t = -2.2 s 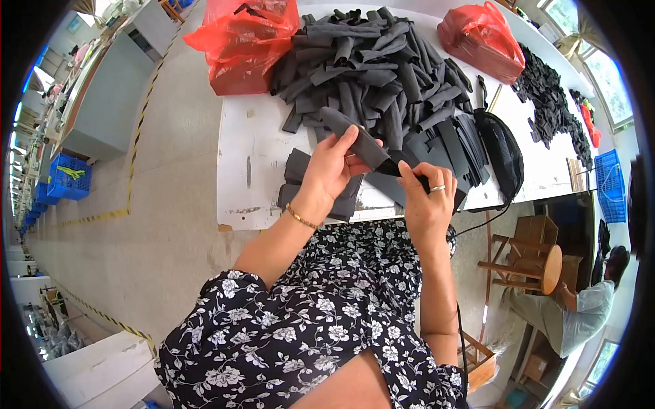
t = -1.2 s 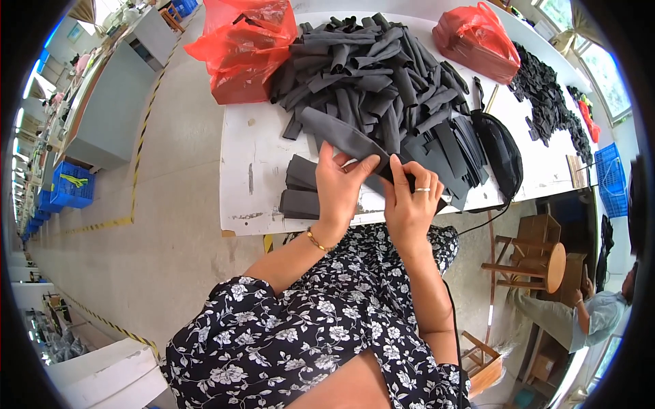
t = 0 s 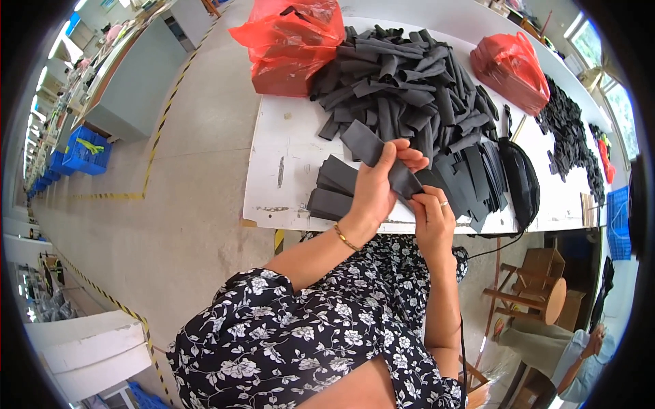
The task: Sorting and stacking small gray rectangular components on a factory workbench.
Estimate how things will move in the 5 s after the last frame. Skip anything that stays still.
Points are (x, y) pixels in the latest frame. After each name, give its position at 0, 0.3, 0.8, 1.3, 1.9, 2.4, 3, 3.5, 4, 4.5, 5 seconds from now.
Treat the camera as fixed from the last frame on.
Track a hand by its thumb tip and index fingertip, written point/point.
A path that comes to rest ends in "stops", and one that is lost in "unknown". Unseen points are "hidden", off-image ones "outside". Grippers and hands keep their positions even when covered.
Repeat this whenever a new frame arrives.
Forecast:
gray fabric sleeve: (381, 160) (378, 161) (376, 164) (382, 153) (373, 157) (358, 184) (338, 173) stops
flat black insert strip: hidden hidden hidden hidden hidden hidden (413, 195) (421, 196) (424, 179) (432, 200) (438, 197)
left hand: (387, 143)/(405, 144) (392, 151)/(410, 153) (392, 152)/(411, 154) (371, 134)/(400, 134) (332, 120)/(342, 117) (339, 168)/(332, 164) (385, 125)/(378, 126) (384, 146)/(395, 142) (378, 146)/(397, 151) (388, 145)/(391, 144) (388, 149)/(396, 151)
right hand: (412, 200)/(418, 198) (415, 197)/(418, 194) (414, 198)/(418, 194) (415, 175)/(414, 174) (397, 177)/(402, 172) (382, 204)/(395, 191) (413, 211)/(420, 199) (433, 185)/(439, 167) (415, 196)/(428, 186) (429, 214)/(435, 194) (434, 207)/(434, 189)

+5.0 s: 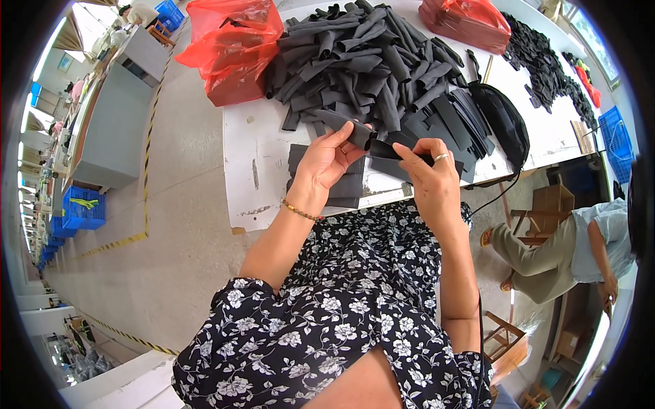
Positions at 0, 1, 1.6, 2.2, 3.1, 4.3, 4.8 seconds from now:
gray fabric sleeve: (344, 128) (326, 136) (313, 143) (313, 146) (307, 164) (315, 165) (315, 165)
flat black insert strip: (407, 155) (387, 175) hidden hidden hidden hidden hidden
left hand: (347, 122)/(356, 122) (362, 132)/(381, 132) (336, 126)/(357, 119) (340, 130)/(362, 124) (282, 148)/(290, 143) (306, 36)/(300, 40) (324, 25)/(314, 24)
right hand: (406, 167)/(400, 148) (379, 182)/(385, 156) (378, 170)/(383, 167) (378, 168)/(382, 163) (366, 173)/(369, 163) (412, 174)/(407, 161) (395, 180)/(410, 175)

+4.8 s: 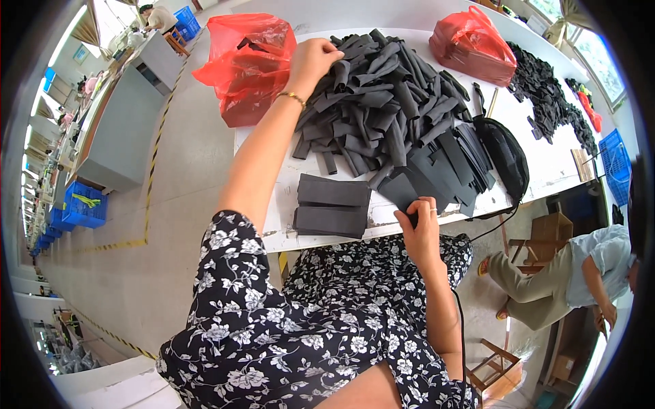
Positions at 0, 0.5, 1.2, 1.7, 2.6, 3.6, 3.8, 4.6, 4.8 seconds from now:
gray fabric sleeve: hidden (302, 130) (318, 154) (328, 160) (316, 174) (331, 181) (331, 180) (312, 177) (330, 177)
flat black insert strip: (401, 194) (380, 190) (373, 192) (383, 186) (370, 202) hidden hidden hidden hidden
left hand: (343, 55)/(333, 53) (297, 128)/(302, 123) (325, 143)/(331, 144) (334, 152)/(335, 148) (332, 164)/(353, 164) (338, 167)/(359, 163) (340, 168)/(361, 164) (310, 158)/(332, 146) (321, 160)/(346, 147)
right hand: (400, 212)/(414, 208) (373, 204)/(384, 176) (373, 205)/(371, 189) (388, 195)/(381, 181) (368, 217)/(374, 201) (377, 206)/(382, 204) (378, 204)/(382, 201) (388, 190)/(388, 193) (376, 188)/(378, 186)

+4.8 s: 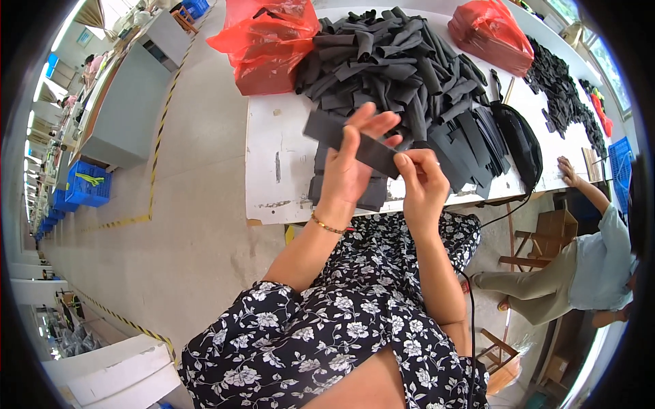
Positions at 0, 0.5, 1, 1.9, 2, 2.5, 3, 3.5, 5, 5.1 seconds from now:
gray fabric sleeve: (354, 143) (413, 154) (421, 180) (423, 180) (442, 170) (348, 180) (357, 190) stops
flat black insert strip: hidden hidden hidden hidden hidden (415, 169) (415, 169) (418, 169) (386, 170) (386, 168)
left hand: (345, 125)/(370, 114) (331, 126)/(341, 127) (318, 124)/(328, 123) (315, 133)/(322, 124) (337, 139)/(340, 123) (322, 172)/(319, 168) (343, 87)/(333, 93) (365, 43)/(350, 48) (344, 115)/(356, 116) (340, 113)/(360, 108)
right hand: (399, 158)/(401, 157) (405, 171)/(403, 169) (389, 186)/(397, 172) (400, 182)/(393, 187) (402, 186)/(401, 179) (380, 190)/(391, 187) (421, 186)/(427, 174) (421, 187)/(422, 182) (381, 190)/(385, 155) (381, 188)/(385, 154)

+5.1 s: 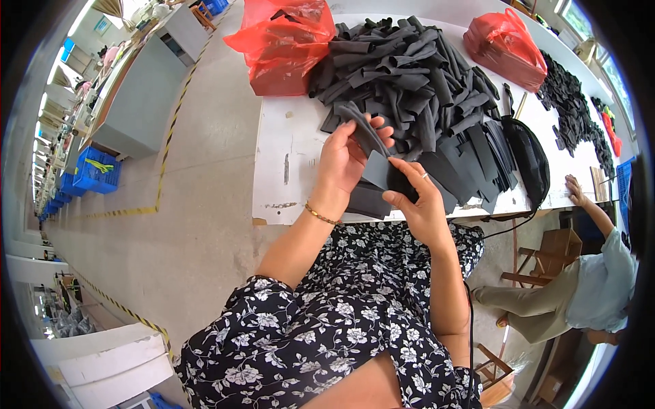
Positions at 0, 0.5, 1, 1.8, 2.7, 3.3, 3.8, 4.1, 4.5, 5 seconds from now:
gray fabric sleeve: (362, 130) (359, 128) (363, 135) (341, 136) (349, 148) (352, 148) (348, 142) (364, 157) (354, 173) (359, 196)
flat black insert strip: (390, 177) (414, 161) (416, 164) (390, 175) hidden hidden hidden hidden hidden hidden
left hand: (349, 119)/(369, 116) (366, 132)/(375, 126) (363, 128)/(371, 126) (375, 134)/(387, 125) (362, 131)/(381, 129) (364, 133)/(387, 131) (351, 125)/(375, 121) (339, 131)/(360, 122) (315, 144)/(326, 140) (331, 89)/(330, 90)
right hand: (385, 197)/(391, 162) (409, 184)/(416, 149) (418, 176)/(413, 156) (392, 187)/(401, 153) (396, 186)/(400, 178) (400, 178)/(405, 174) (393, 167)/(400, 169) (405, 167)/(408, 168) (394, 175)/(394, 180) (430, 198)/(436, 183)

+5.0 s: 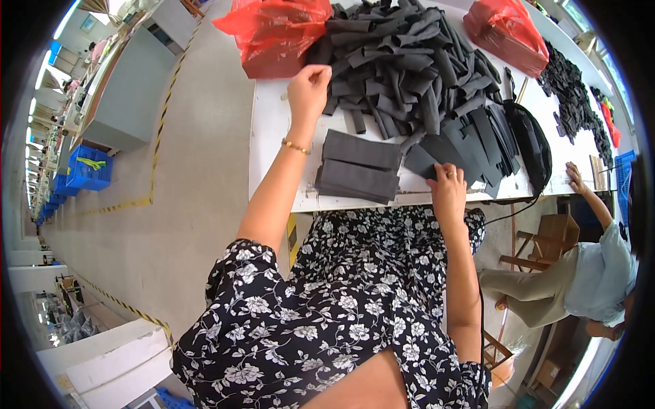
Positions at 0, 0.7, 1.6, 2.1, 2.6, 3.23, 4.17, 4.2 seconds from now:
gray fabric sleeve: hidden (341, 25) (325, 92) (360, 112) (365, 112) (358, 126) (361, 130) (361, 131)
flat black insert strip: (424, 164) (432, 172) (405, 142) (409, 141) (433, 151) (439, 179) hidden hidden
left hand: (329, 70)/(327, 71) (330, 6)/(322, 16) (333, 84)/(343, 83) (362, 105)/(370, 103) (373, 113)/(373, 103) (396, 131)/(414, 136) stops
right hand: (432, 181)/(439, 166) (464, 168)/(464, 160) (406, 161)/(413, 129) (412, 157)/(411, 133) (417, 157)/(415, 132) (395, 177)/(402, 159) (406, 174)/(408, 167) (406, 176)/(408, 169)

